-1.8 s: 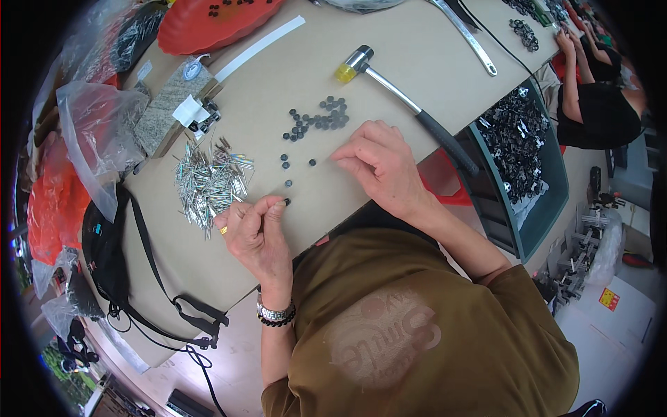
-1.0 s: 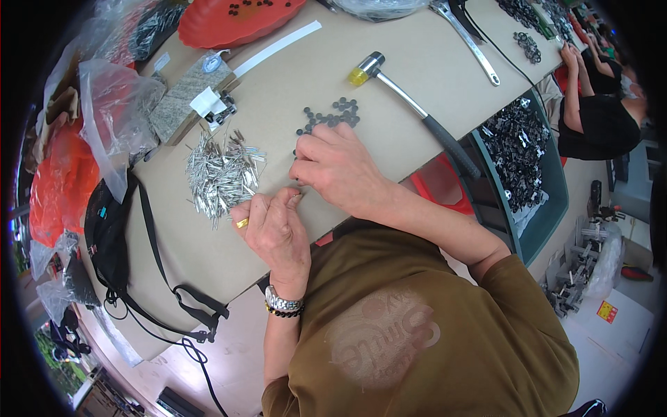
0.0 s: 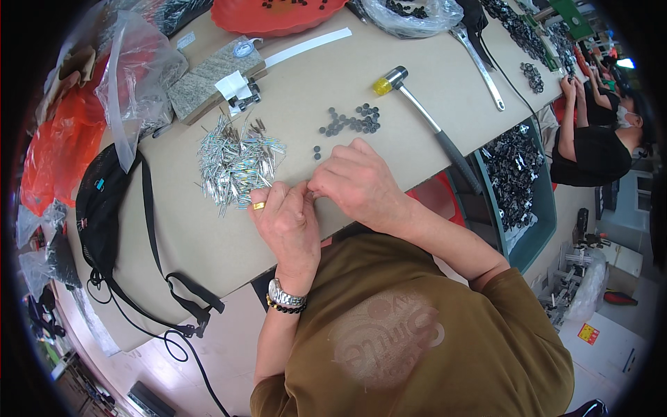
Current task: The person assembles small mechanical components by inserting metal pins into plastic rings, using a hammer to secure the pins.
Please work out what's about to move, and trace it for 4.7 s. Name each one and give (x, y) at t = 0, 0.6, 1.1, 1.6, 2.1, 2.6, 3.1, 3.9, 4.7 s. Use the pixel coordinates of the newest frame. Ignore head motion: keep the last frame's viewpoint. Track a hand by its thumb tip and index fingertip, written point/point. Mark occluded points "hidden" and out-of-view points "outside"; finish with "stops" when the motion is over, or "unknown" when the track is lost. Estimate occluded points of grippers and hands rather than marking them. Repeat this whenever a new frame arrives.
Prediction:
hammer with yellow tip and black grip: (434, 125) (433, 125) (393, 180) (389, 175) (444, 130) (436, 116) (439, 125) stops
small black plastic ring: (343, 159) (343, 159) (343, 159) (343, 159) (343, 159) (343, 159) (337, 164) (317, 186) (315, 187)
left hand: (309, 193)/(308, 184) (305, 187)/(304, 182) (309, 189)/(305, 183) (309, 185)/(304, 180) (290, 75)/(277, 72) (270, 148)/(263, 144) (272, 166)/(271, 161) (266, 163)/(262, 158) (304, 187)/(300, 185)
right hand: (316, 191)/(324, 190) (427, 129)/(429, 111) (394, 185)/(368, 165) (394, 180)/(365, 162) (436, 131)/(434, 111) (420, 123)/(418, 103) (339, 172)/(341, 165) (344, 190)/(341, 181) (356, 183)/(354, 176)

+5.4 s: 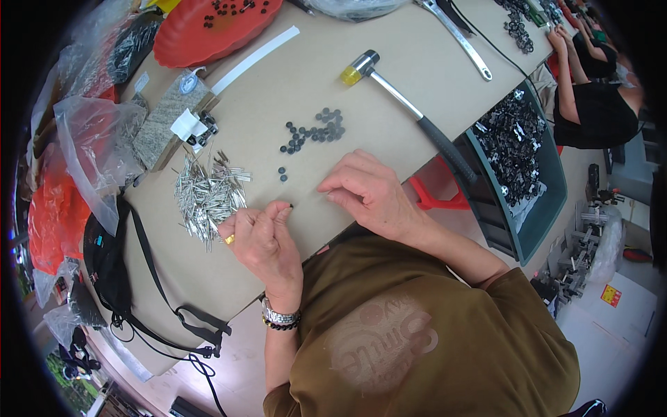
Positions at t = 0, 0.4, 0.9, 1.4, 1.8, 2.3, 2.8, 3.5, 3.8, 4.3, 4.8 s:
hammer with yellow tip and black grip: (415, 111) (415, 111) (415, 111) (415, 111) (415, 111) (415, 111) (415, 111) (417, 112) (373, 187) (361, 192) (420, 123)
small black plastic ring: hidden hidden (306, 157) (287, 206) (287, 208) (291, 205) (287, 204) (291, 199) hidden hidden hidden
left hand: (283, 209)/(282, 205) (287, 212)/(287, 204) (290, 205)/(287, 203) (290, 207)/(287, 201) (290, 207)/(287, 200) (288, 206)/(286, 202) (286, 206)/(285, 200) (286, 202)/(284, 199) (286, 205)/(282, 206) (290, 202)/(284, 200) (248, 116)/(239, 115)
right hand: (330, 195)/(325, 188) (311, 148)/(305, 145) (317, 157)/(314, 157) (296, 207)/(296, 200) (297, 206)/(299, 202) (296, 208)/(302, 200) (301, 210)/(302, 205) (407, 110)/(406, 89) (371, 178)/(350, 167) (366, 193)/(335, 181) (410, 125)/(403, 105)

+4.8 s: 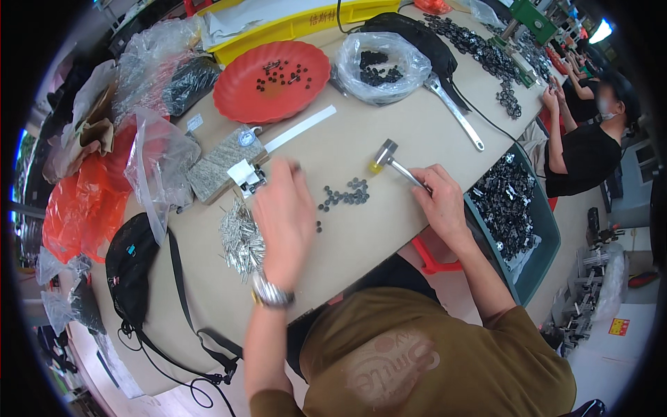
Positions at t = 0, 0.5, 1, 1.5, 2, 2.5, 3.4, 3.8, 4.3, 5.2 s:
hammer with yellow tip and black grip: (425, 188) (414, 178) (420, 184) stops
small black plastic ring: (319, 229) (319, 229) (319, 230) (318, 237) (317, 244) (315, 252) (321, 248) (320, 247) hidden hidden
small black plastic ring: hidden hidden hidden hidden hidden hidden hidden hidden (324, 206) (324, 245)
thin silver metal pin: hidden hidden hidden (268, 223) (296, 251) (305, 251) (316, 247) (316, 247) hidden hidden
left hand: (294, 172)/(287, 170) (279, 211)/(272, 205) (287, 225)/(286, 224) (267, 222)/(272, 221) (283, 244)/(290, 242) (293, 248)/(303, 246) (311, 247)/(308, 245) (310, 247)/(308, 246) (316, 250)/(318, 247) (321, 248)/(320, 248)
right hand: (418, 189)/(412, 173) (407, 180)/(402, 164) (326, 229)/(325, 228) (329, 249)/(325, 245) (317, 248)/(319, 243) (317, 249)/(324, 250) (380, 210)/(378, 206) (376, 210)/(376, 206) (332, 210)/(332, 205) (329, 245)/(331, 239)

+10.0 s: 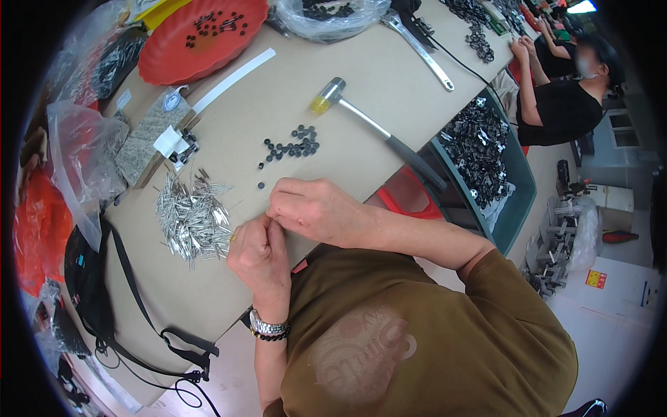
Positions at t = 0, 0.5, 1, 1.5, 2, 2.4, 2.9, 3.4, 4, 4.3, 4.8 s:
hammer with yellow tip and black grip: (380, 130) (380, 130) (380, 130) (380, 130) (380, 130) (377, 127) (343, 187) (337, 192) (390, 121) (379, 118) (384, 125)
left hand: (271, 220)/(269, 222) (272, 217)/(270, 218) (275, 216)/(272, 213) (275, 219)/(273, 216) (275, 216)/(272, 214) (266, 215)/(263, 216) (267, 216)/(262, 217) (267, 211)/(260, 218) (212, 92)/(201, 97) (173, 67)/(172, 77) (210, 244)/(201, 227)
right hand: (280, 218)/(284, 214) (285, 217)/(281, 214) (285, 209)/(284, 203) (284, 210)/(278, 207) (288, 217)/(279, 210) (364, 124)/(368, 104) (329, 191)/(305, 179) (330, 197)/(301, 187) (383, 121)/(377, 106) (363, 114)/(357, 97) (270, 192)/(270, 184)

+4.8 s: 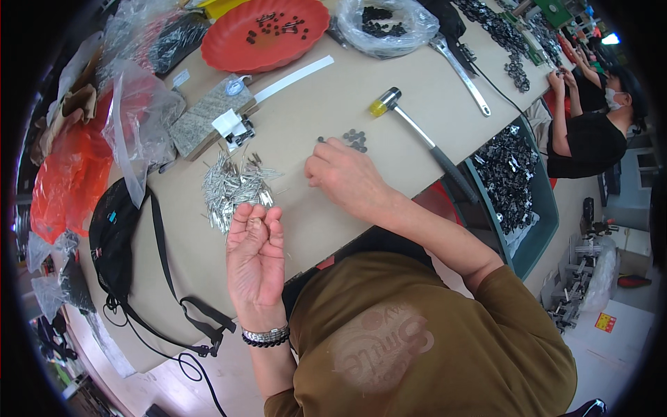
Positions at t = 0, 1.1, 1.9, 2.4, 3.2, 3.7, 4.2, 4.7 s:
small black plastic ring: (310, 181) (311, 213) (311, 204) (312, 203) hidden hidden hidden hidden
small black plastic ring: (311, 159) (311, 159) (311, 159) (311, 159) (325, 180) (336, 184) hidden hidden
thin silver metal pin: (256, 218) (304, 217) (304, 207) (304, 206) (316, 202) (317, 203) hidden hidden
left hand: (253, 221)/(247, 205) (299, 219)/(293, 207) (298, 206)/(296, 208) (299, 207)/(298, 209) (310, 207)/(310, 205) (309, 208)/(309, 206) (309, 208)/(303, 213) (306, 211)/(301, 210)
right hand: (315, 185)/(316, 178) (312, 218)/(315, 215) (354, 185)/(353, 182) (356, 183)/(355, 180) (333, 178)/(333, 178) (342, 187)/(337, 178) (315, 206)/(316, 199) (306, 211)/(315, 204)

